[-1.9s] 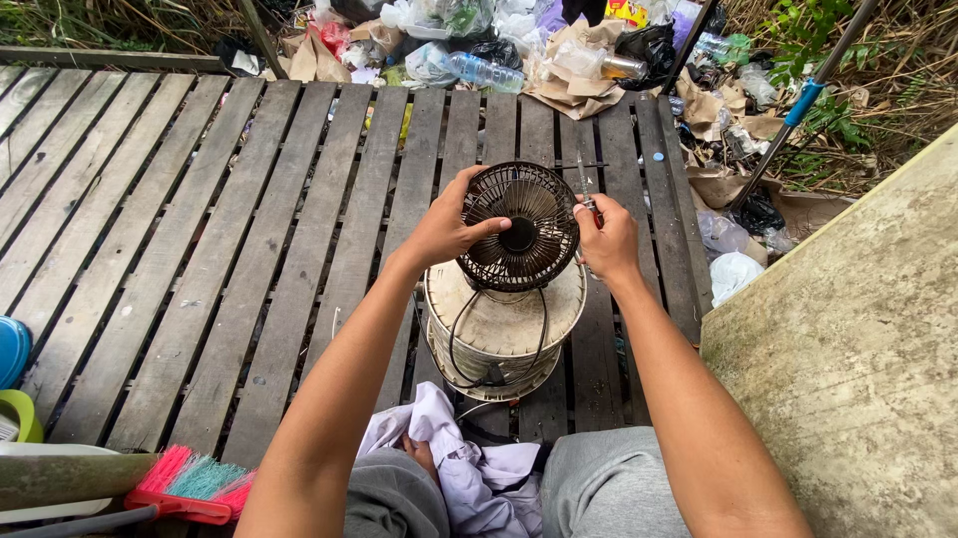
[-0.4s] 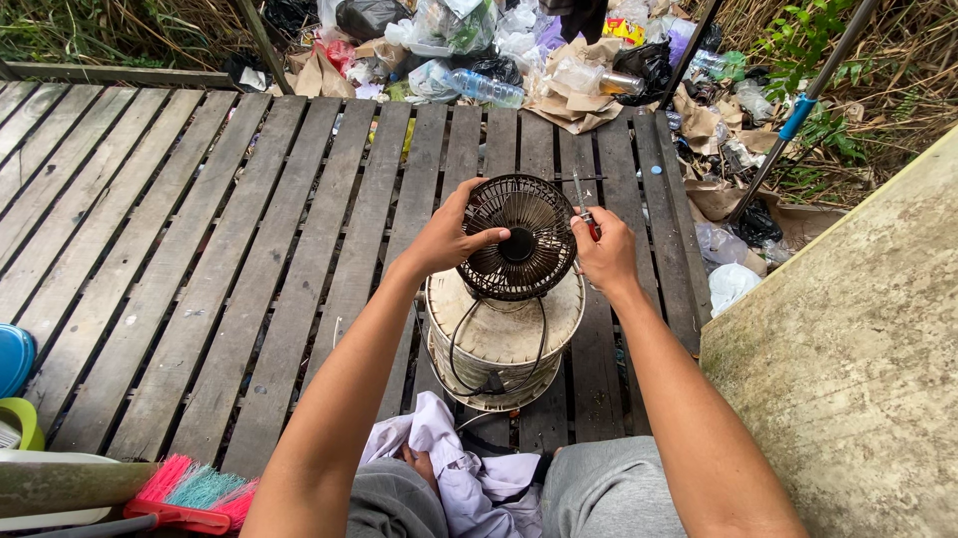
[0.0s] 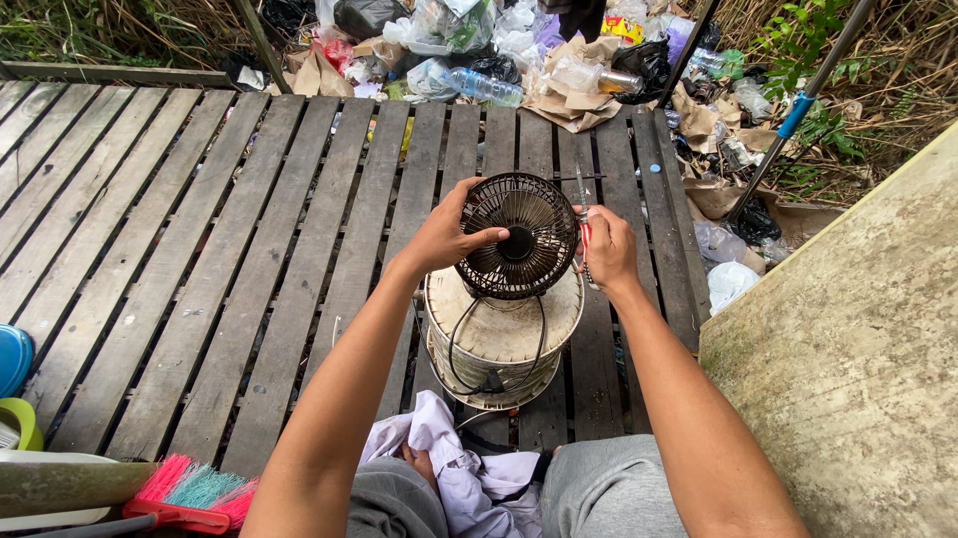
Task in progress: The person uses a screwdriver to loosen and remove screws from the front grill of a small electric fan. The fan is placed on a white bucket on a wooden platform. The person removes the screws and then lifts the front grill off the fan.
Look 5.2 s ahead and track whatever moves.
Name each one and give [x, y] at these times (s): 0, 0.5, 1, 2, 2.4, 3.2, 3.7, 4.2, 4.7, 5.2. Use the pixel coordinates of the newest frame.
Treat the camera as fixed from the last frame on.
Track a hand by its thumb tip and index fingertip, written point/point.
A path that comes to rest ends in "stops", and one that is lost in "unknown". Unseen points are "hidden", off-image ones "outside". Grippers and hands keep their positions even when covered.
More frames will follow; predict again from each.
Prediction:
small black electric fan: [516, 236] [515, 235] [514, 236] [505, 235] [502, 231] [490, 227] [496, 219] [496, 245] [496, 244] [485, 250]
screwdriver with stars-and-stripes handle: [585, 223] [590, 216] [592, 217] [554, 211] [575, 214] [574, 245] [583, 211] [552, 222] [562, 218] [561, 271]
left hand: [508, 237]/[483, 178] [504, 236]/[476, 182] [463, 190]/[481, 189] [485, 178]/[486, 165] [467, 180]/[472, 170] [432, 188]/[452, 188] [432, 186]/[456, 175] [491, 288]/[506, 183] [490, 274]/[491, 205] [481, 281]/[492, 217]
right hand: [595, 213]/[574, 210] [580, 221]/[575, 209] [581, 224]/[578, 211] [550, 218]/[545, 187] [556, 231]/[566, 206] [562, 222]/[564, 241] [558, 216]/[558, 216] [534, 231]/[535, 220] [556, 233]/[551, 200] [562, 287]/[556, 256]

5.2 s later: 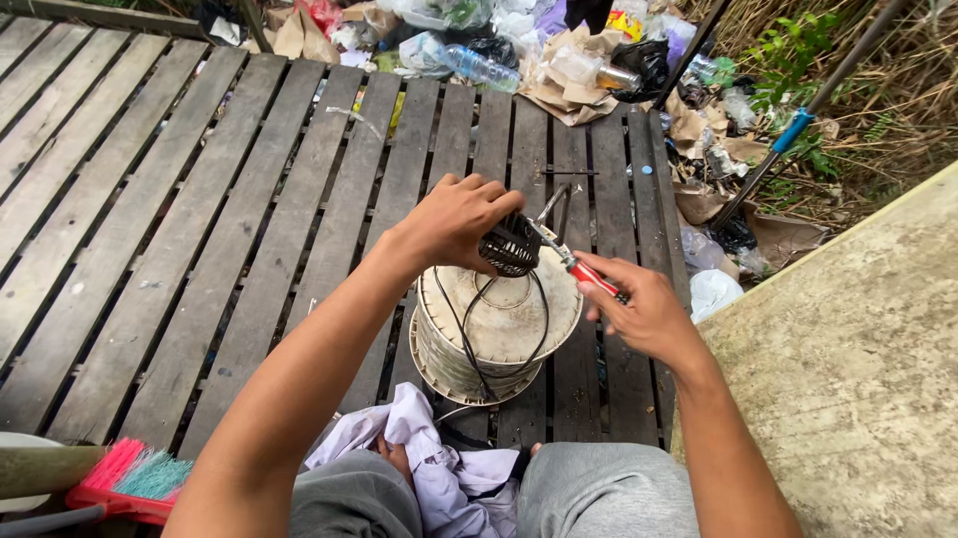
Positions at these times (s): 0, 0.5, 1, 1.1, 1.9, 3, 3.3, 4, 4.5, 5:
small black electric fan: [506, 244] [504, 246] [505, 248] [503, 248] [492, 272] [523, 281] stops
screwdriver with stars-and-stripes handle: [581, 271] [590, 274] [599, 263] [588, 269] [601, 260] [571, 268] [577, 256] [587, 240] [588, 243] [598, 288]
left hand: [494, 274]/[511, 209] [488, 281]/[528, 217] [494, 285]/[531, 224] [494, 287]/[534, 225] [542, 314]/[555, 282] [549, 250]/[555, 230] [564, 209]/[579, 214] [559, 156]/[573, 154] [551, 144]/[565, 143] [450, 84]/[467, 79]
right hand: [582, 288]/[576, 255] [596, 292]/[600, 264] [603, 263]/[595, 259] [600, 266]/[592, 269] [601, 271]/[592, 255] [567, 282]/[564, 264] [580, 258]/[566, 281] [599, 245]/[571, 251] [608, 240]/[579, 258] [602, 281]/[570, 287]

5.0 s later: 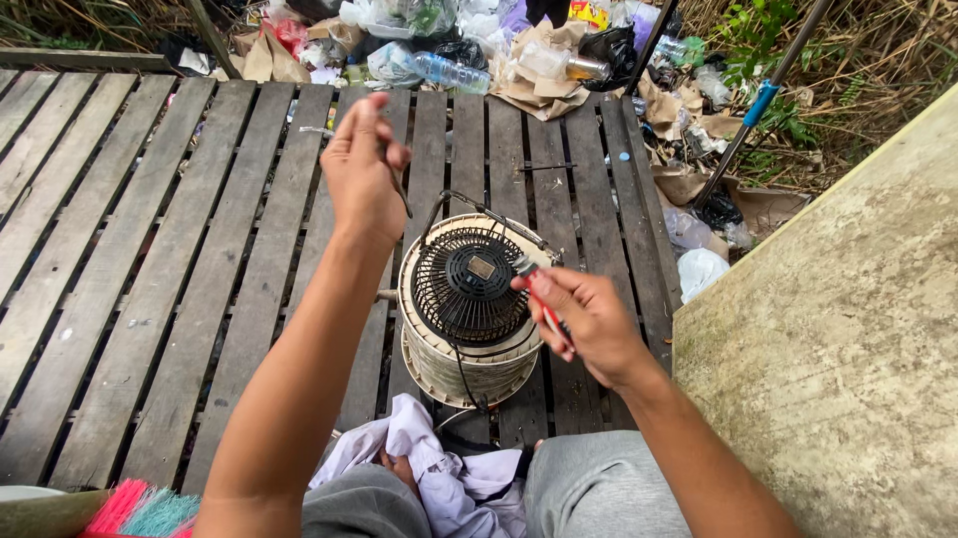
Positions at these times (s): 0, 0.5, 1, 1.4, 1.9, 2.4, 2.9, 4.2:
screwdriver with stars-and-stripes handle: [537, 288] [567, 241] [546, 252] [542, 253] [555, 248] [555, 252] [546, 266] [531, 273]
left hand: [367, 103]/[385, 96] [464, 177]/[511, 185] [491, 210]/[534, 205] [495, 231]/[565, 172] [525, 192]/[526, 188] [518, 221]/[519, 218] [453, 359]/[514, 266] [464, 306]/[471, 234]
right hand: [538, 281]/[512, 290] [555, 256]/[567, 220] [541, 274]/[543, 235] [540, 274]/[541, 246] [554, 263]/[550, 241] [557, 262]/[551, 250] [540, 286]/[547, 265] [511, 304]/[528, 255]

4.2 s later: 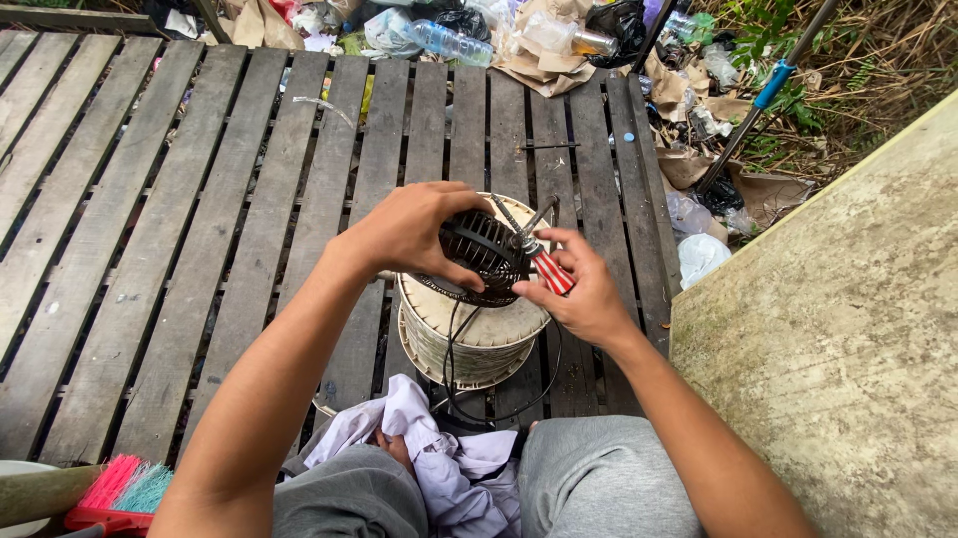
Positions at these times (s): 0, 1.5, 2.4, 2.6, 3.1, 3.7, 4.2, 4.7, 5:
small black electric fan: [479, 257] [458, 263] [462, 266] [461, 266] [460, 263] [469, 254] stops
screwdriver with stars-and-stripes handle: [540, 257] [591, 235] [591, 234] [587, 235] [562, 210] [546, 196] [554, 190] stops
right hand: [519, 289]/[537, 239] [619, 232]/[646, 206] [618, 228]/[641, 202] [608, 236]/[639, 206] [575, 205]/[640, 143] [553, 188]/[591, 145] [579, 175]/[600, 137] [605, 178]/[625, 146] [593, 161]/[637, 138]

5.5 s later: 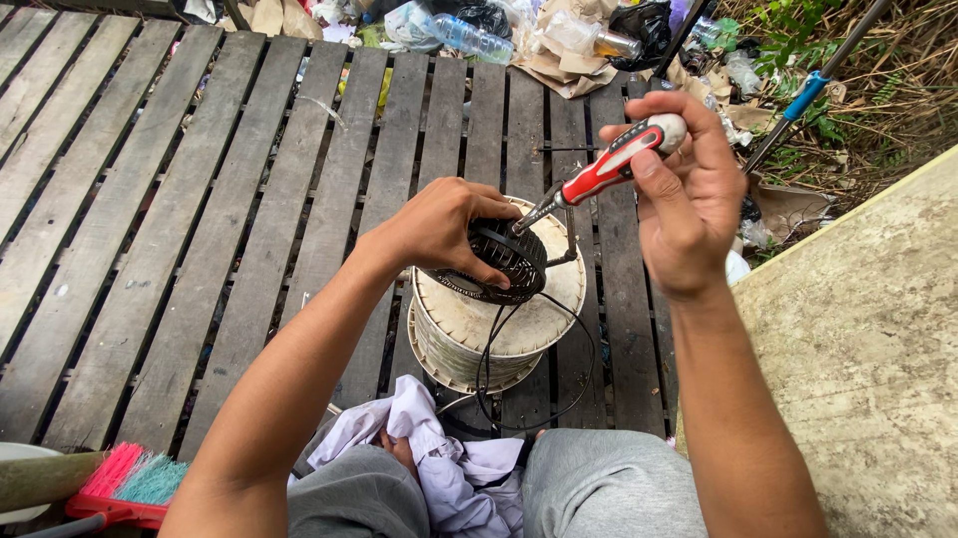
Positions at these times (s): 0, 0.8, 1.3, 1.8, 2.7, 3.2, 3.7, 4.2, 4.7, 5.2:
right hand: [643, 155]/[651, 114] [641, 155]/[655, 105] [680, 148]/[672, 87] [689, 147]/[645, 112] [692, 147]/[628, 107] [689, 165]/[651, 117] [676, 171]/[671, 101] [647, 164]/[679, 135] [673, 165]/[686, 100] [658, 155]/[676, 126]

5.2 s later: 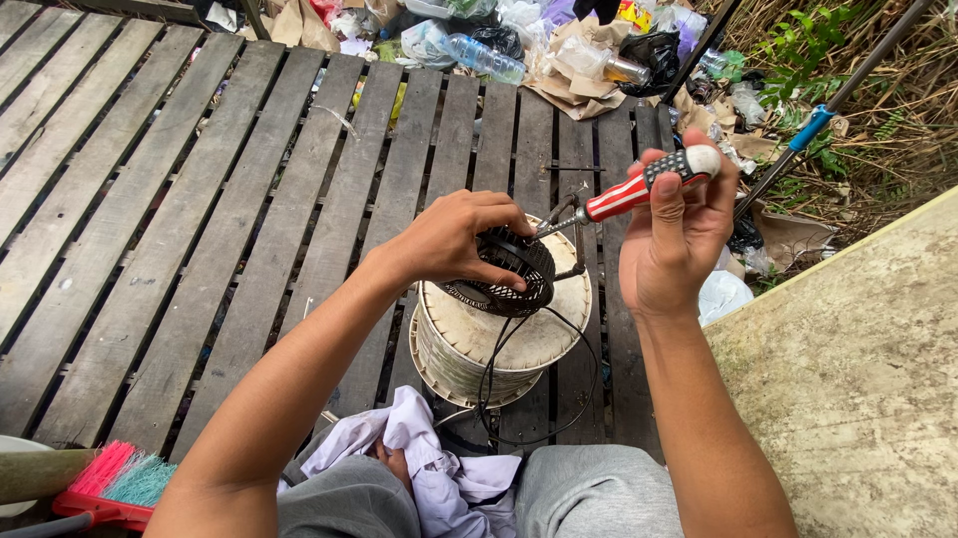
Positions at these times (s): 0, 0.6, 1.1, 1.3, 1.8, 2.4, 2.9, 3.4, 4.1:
screwdriver with stars-and-stripes handle: [612, 200] [614, 199] [612, 196] [610, 194] [611, 195] [608, 196] [605, 194] [602, 200] [590, 201]
right hand: [668, 177]/[686, 149] [682, 168]/[687, 140] [691, 167]/[687, 142] [697, 165]/[681, 114] [696, 159]/[668, 151] [695, 167]/[668, 132] [689, 160]/[655, 135] [644, 173]/[659, 156] [628, 180]/[673, 169]

